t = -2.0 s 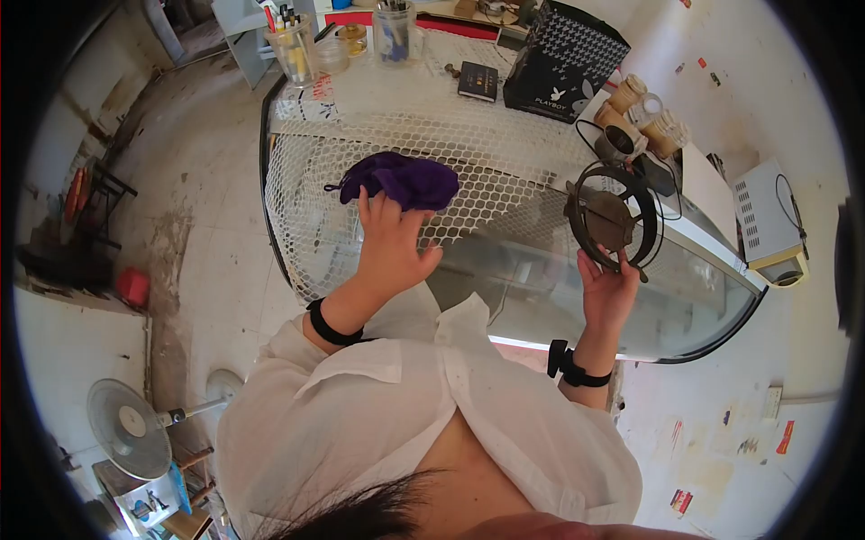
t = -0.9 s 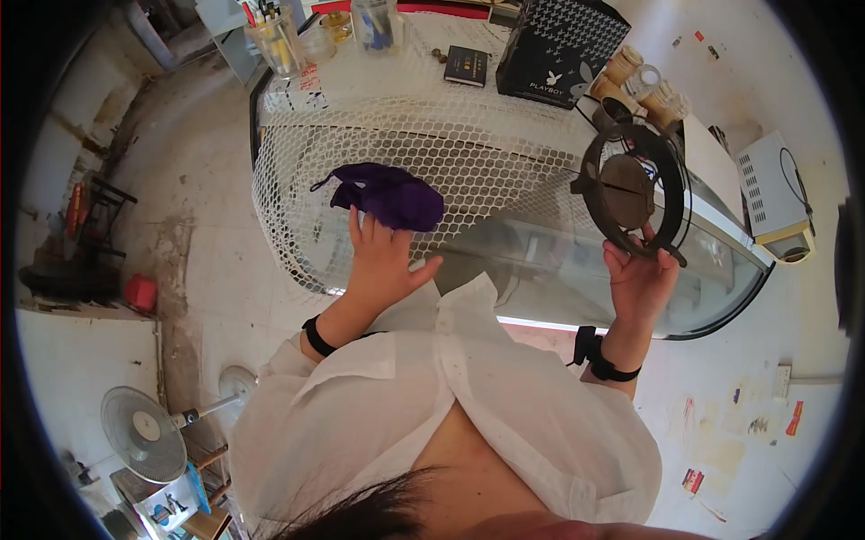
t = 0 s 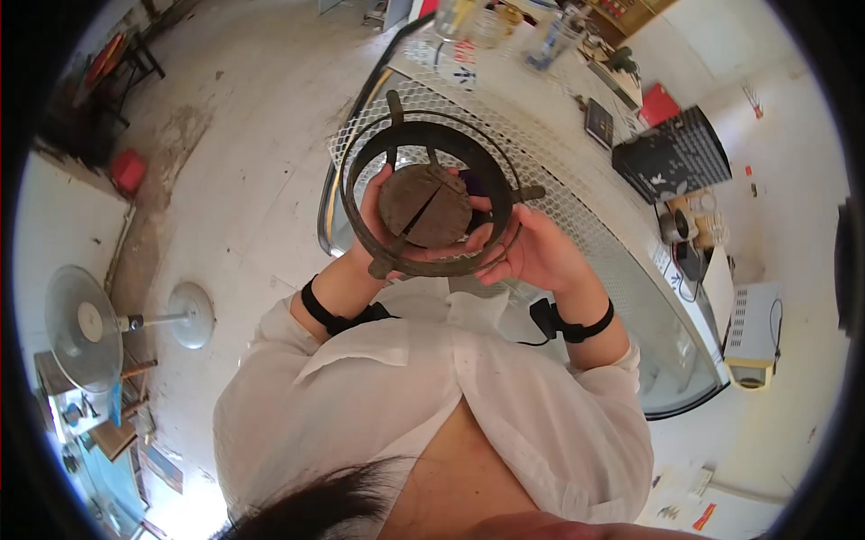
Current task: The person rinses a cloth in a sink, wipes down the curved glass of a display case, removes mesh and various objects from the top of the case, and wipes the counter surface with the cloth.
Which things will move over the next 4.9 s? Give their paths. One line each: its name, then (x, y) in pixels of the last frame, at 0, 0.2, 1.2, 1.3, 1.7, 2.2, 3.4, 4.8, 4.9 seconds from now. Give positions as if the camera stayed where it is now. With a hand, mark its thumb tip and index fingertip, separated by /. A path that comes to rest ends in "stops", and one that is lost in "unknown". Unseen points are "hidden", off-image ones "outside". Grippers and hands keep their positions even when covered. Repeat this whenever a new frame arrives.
purple cloth: (473, 186) (452, 197) (447, 170) (454, 175) (465, 177) (473, 182) (481, 198) (488, 200) (489, 200)
round metal burner stand: (427, 202) (406, 201) (391, 183) (393, 184) (400, 185) (407, 185) (434, 201) (437, 207) (440, 208)
small black book: (599, 123) (599, 123) (582, 103) (582, 100) (574, 90) (691, 133) (772, 180) hidden hidden
black Playboy paper bag: (672, 157) (672, 157) (672, 157) (672, 157) (672, 157) (672, 157) (672, 157) (745, 193) (772, 231)
left hand: (377, 156)/(454, 162) (365, 156)/(432, 156) (363, 137)/(420, 151) (367, 138)/(422, 152) (375, 137)/(431, 153) (380, 140)/(433, 153) (402, 158)/(449, 164) (410, 168)/(455, 175) (414, 168)/(456, 175)
right hand: (522, 201)/(471, 209) (510, 208)/(478, 195) (574, 93)/(596, 92) (574, 94)/(597, 86) (572, 102)/(586, 84) (686, 151)/(713, 109) (759, 189)/(778, 166) (776, 203)/(789, 187) (800, 243)/(813, 234)

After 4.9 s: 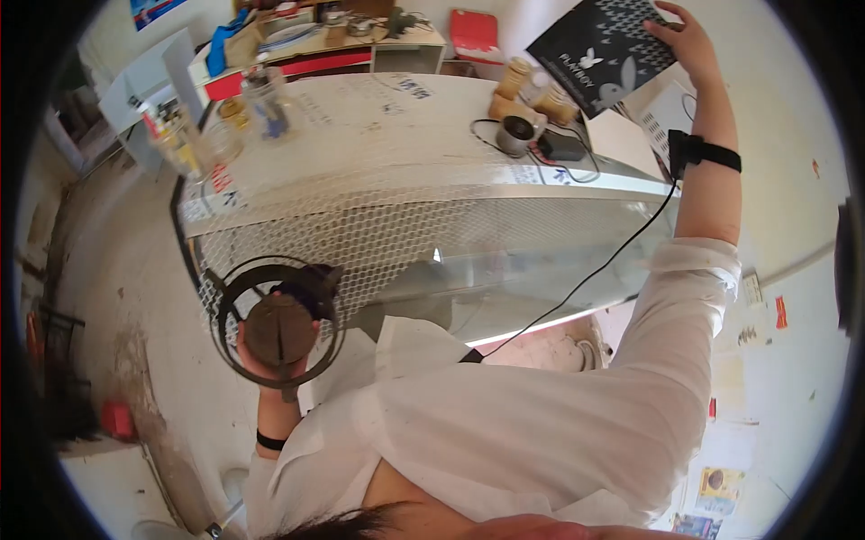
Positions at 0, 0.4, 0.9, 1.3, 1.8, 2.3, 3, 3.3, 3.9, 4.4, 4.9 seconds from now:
purple cloth: (311, 285) (325, 291) (370, 287) (384, 285) (378, 289) (324, 297) (285, 323) (286, 318) (289, 320) (309, 321) (345, 340)
round metal burner stand: (280, 325) (295, 317) (338, 311) (362, 315) (359, 321) (292, 337) (254, 346) (256, 342) (262, 346) (275, 362) (318, 396)
black Playboy paper bag: (604, 51) (684, 129) (685, 117) (666, 123) (619, 137) stops
clear mug with blue and dark pens: (268, 101) (268, 101) (268, 101) (268, 101) (268, 101) (268, 101) (275, 102) (407, 34) (458, 68) stops
left hand: (238, 317)/(272, 290) (256, 312)/(284, 281) (303, 316)/(325, 279) (329, 313)/(348, 280) (320, 315)/(343, 286) (244, 335)/(276, 298) (216, 321)/(263, 306) (219, 318)/(264, 304) (224, 321)/(270, 306) (232, 343)/(276, 322) (273, 394)/(307, 359)
right hand: (644, 33)/(652, 11) (704, 97)/(711, 86) (706, 107)/(715, 104) (683, 112)/(705, 110) (649, 135)/(665, 122) (572, 143)/(579, 120) (300, 91)/(304, 105) (436, 30)/(430, 43) (471, 68)/(469, 76) (475, 162)/(501, 140) (418, 263)/(419, 250)

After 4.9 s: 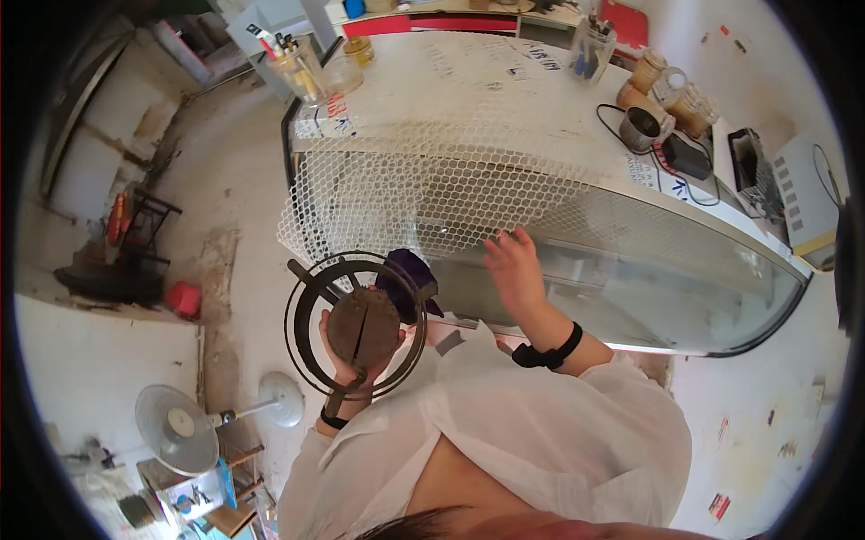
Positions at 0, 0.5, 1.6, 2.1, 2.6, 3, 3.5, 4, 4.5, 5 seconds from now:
purple cloth: (408, 282) (411, 342) (350, 417) (386, 429) (470, 195) (426, 155) (435, 130) (442, 149) (491, 185) (548, 170)
round metal burner stand: (361, 325) (361, 409) (310, 453) (320, 437) (397, 186) (464, 71) (503, 60) (497, 62) (550, 71) (538, 69)
white plastic mesh sheet: (426, 192) (445, 208) (573, 298) (612, 446) (641, 443) (660, 407) (648, 398) (648, 384) (642, 381) (645, 374)
left hand: (319, 308)/(365, 288) (312, 383)/(358, 356) (275, 438)/(299, 412) (283, 418)/(314, 397) (359, 199)/(398, 168) (461, 77)/(458, 67) (490, 59)/(488, 53) (474, 72)/(477, 86) (524, 119)/(518, 67) (544, 115)/(511, 51)
right hand: (507, 232)/(515, 221) (524, 246)/(518, 245) (659, 414)/(661, 411) (701, 500)/(701, 497) (702, 461)/(703, 459) (689, 433)/(694, 428) (678, 429)/(682, 422) (675, 408)/(680, 403) (669, 406)/(673, 401) (659, 400)/(664, 395)

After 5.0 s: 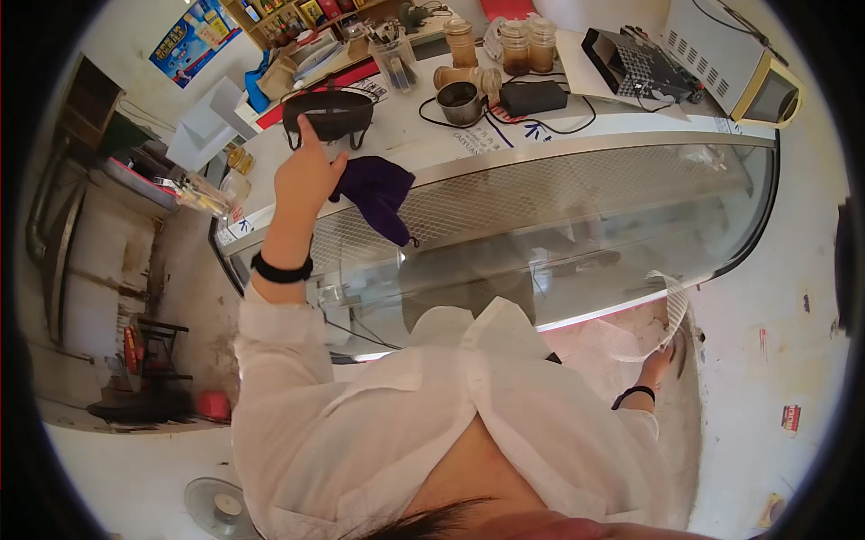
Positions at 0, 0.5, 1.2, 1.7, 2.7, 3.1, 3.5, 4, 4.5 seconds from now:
purple cloth: (377, 192) (377, 214) (347, 381) (380, 422) (637, 372) (652, 264) (517, 188) (533, 260) (730, 224)
white plastic mesh sheet: (635, 328) (624, 332) (615, 416) (633, 501) hidden hidden hidden hidden hidden
left hand: (346, 151)/(300, 118) (334, 183)/(298, 158) (343, 360)/(344, 354) (370, 409)/(370, 393) (600, 394)/(614, 387) (438, 353)/(435, 328) (394, 268)/(389, 243) (475, 214)/(479, 200) (644, 215)/(653, 202)
right hand: (660, 348)/(666, 341) (653, 344)/(656, 344) (681, 452)/(682, 451) unknown

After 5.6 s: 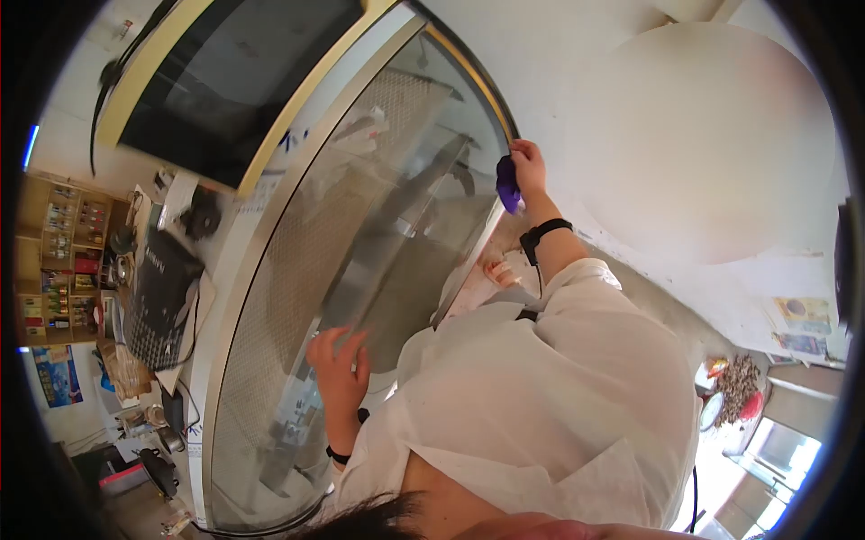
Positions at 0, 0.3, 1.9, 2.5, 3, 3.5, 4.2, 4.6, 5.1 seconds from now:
purple cloth: (508, 182) (500, 124) (479, 84) (355, 102) (310, 391) (341, 366) (422, 173) (343, 338) (291, 486)
left hand: (362, 346)/(365, 332) (444, 254)/(449, 236) (307, 409)/(308, 421) (328, 463)/(322, 463) (307, 448)/(293, 445) (348, 391)/(329, 382) (441, 237)/(434, 235) (381, 375)/(373, 360) (407, 518)/(397, 515)
right hand: (515, 149)/(512, 141) (497, 109)/(495, 90) (474, 52)/(481, 34) (351, 106)/(341, 77) (300, 446)/(293, 446) (321, 339)/(322, 324) (419, 184)/(411, 151) (362, 355)/(322, 356) (302, 483)/(276, 498)

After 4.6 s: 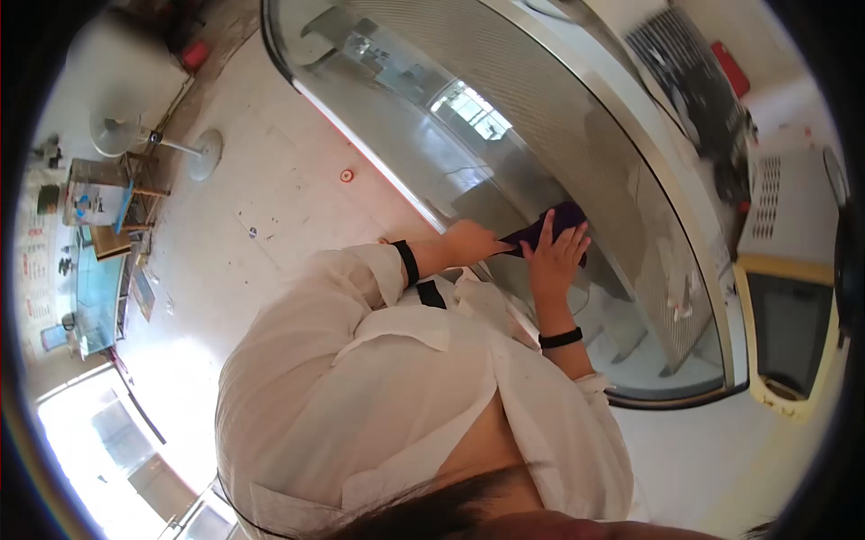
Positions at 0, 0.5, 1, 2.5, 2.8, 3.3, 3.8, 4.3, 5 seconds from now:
purple cloth: (551, 229) (351, 63) (285, 32) outside outside outside (508, 47) outside outside
left hand: (492, 247)/(509, 243) (270, 201)/(274, 186) (230, 175)/(233, 165) (244, 3)/outside outside outside outside outside outside
right hand: (524, 238)/(549, 206) (349, 78)/(336, 37) (283, 38)/(276, 21) outside outside outside (518, 40)/(555, 27) outside outside

